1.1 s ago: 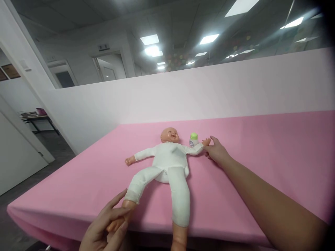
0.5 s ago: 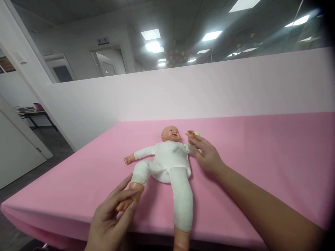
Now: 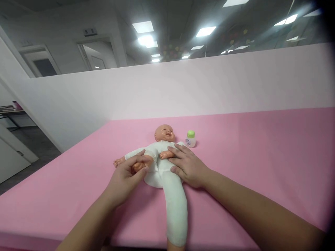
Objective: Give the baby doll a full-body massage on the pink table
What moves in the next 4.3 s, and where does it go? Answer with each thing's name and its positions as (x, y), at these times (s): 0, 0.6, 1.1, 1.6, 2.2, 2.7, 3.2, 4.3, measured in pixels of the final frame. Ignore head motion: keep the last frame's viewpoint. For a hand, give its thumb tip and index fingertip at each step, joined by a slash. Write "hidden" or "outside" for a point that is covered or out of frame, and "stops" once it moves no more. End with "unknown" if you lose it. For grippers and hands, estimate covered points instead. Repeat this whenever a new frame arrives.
left hand: (148, 167)/(148, 160) (144, 179)/(145, 171) outside/(123, 239) (123, 219)/(126, 205) (149, 169)/(150, 161) (143, 181)/(144, 172) (120, 219)/(122, 206) (148, 166)/(148, 161)
right hand: (170, 168)/(165, 158) (181, 152)/(180, 140) (192, 149)/(194, 143) (194, 142)/(196, 133) (171, 168)/(166, 155) (184, 155)/(185, 142) (193, 159)/(196, 155) (172, 167)/(167, 159)

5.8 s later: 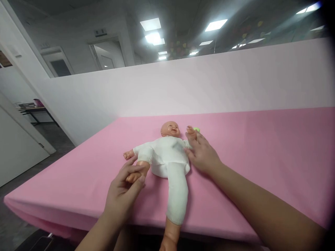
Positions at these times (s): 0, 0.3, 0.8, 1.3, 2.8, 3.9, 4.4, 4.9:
left hand: (143, 176)/(143, 169) (155, 159)/(155, 153) (153, 162)/(153, 157) (128, 199)/(127, 192) (149, 176)/(150, 169) (140, 139)/(140, 139) (142, 156)/(137, 145) (139, 149)/(131, 146)
right hand: (186, 148)/(187, 134) (179, 157)/(173, 147) (182, 153)/(178, 146) (205, 147)/(204, 146) (189, 146)/(188, 134) (212, 143)/(216, 140) (214, 142)/(216, 140) (219, 139)/(220, 143)

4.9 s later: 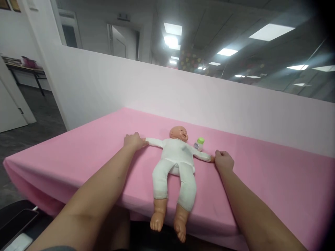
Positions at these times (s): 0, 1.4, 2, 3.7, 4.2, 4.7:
left hand: (148, 143)/(139, 138) (152, 142)/(151, 133) (154, 136)/(151, 132) (161, 129)/(160, 134) unknown
right hand: (218, 151)/(217, 154) (218, 150)/(217, 152) (221, 155)/(219, 150) (198, 192)/(198, 177) (195, 222)/(190, 207) (197, 206)/(200, 192)

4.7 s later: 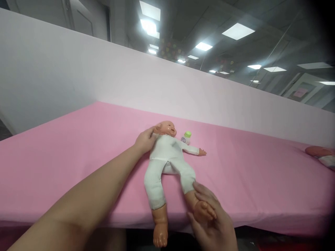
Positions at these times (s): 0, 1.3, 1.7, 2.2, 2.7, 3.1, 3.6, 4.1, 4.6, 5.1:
left hand: (156, 134)/(158, 128) (143, 125)/(141, 131) (151, 128)/(148, 132) (164, 143)/(164, 135) (162, 140)/(162, 135) (144, 127)/(143, 132) (155, 134)/(153, 133) (162, 142)/(163, 136) (153, 133)/(150, 134) (143, 129)/(141, 133)
right hand: (194, 208)/(195, 193) (188, 208)/(188, 194) (186, 210)/(184, 197) (177, 163)/(177, 153) (173, 162)/(173, 154) (189, 195)/(192, 185) (191, 205)/(193, 195) (176, 156)/(177, 149) (181, 164)/(185, 155) (189, 212)/(189, 205)

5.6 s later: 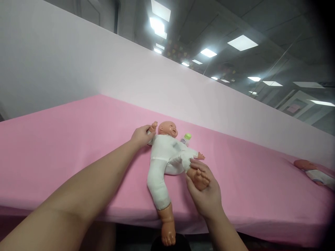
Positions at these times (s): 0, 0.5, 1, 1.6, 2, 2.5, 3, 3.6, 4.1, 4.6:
left hand: (154, 132)/(152, 133) (158, 141)/(161, 137) (148, 128)/(146, 130) (147, 127)/(145, 122) (160, 141)/(165, 133) (160, 140)/(164, 133) (148, 129)/(147, 127) (159, 138)/(162, 130) (161, 141)/(165, 136) unknown
right hand: (188, 176)/(190, 166) (173, 155)/(177, 148) (192, 179)/(195, 175) (187, 206)/(189, 199) (178, 168)/(178, 161) (177, 176)/(178, 168) (188, 215)/(188, 209) (189, 184)/(191, 178) (176, 160)/(177, 153) (192, 211)/(193, 202)

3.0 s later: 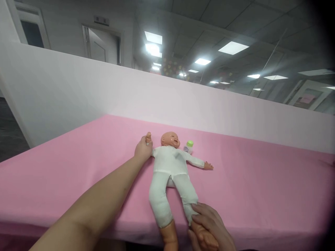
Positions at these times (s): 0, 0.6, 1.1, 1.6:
left hand: (151, 141)/(149, 139) (161, 148)/(163, 141) (163, 151)/(167, 146) unknown
right hand: (195, 227)/(194, 220) (191, 192)/(193, 185) (178, 168)/(179, 162) (199, 222)/(200, 212)

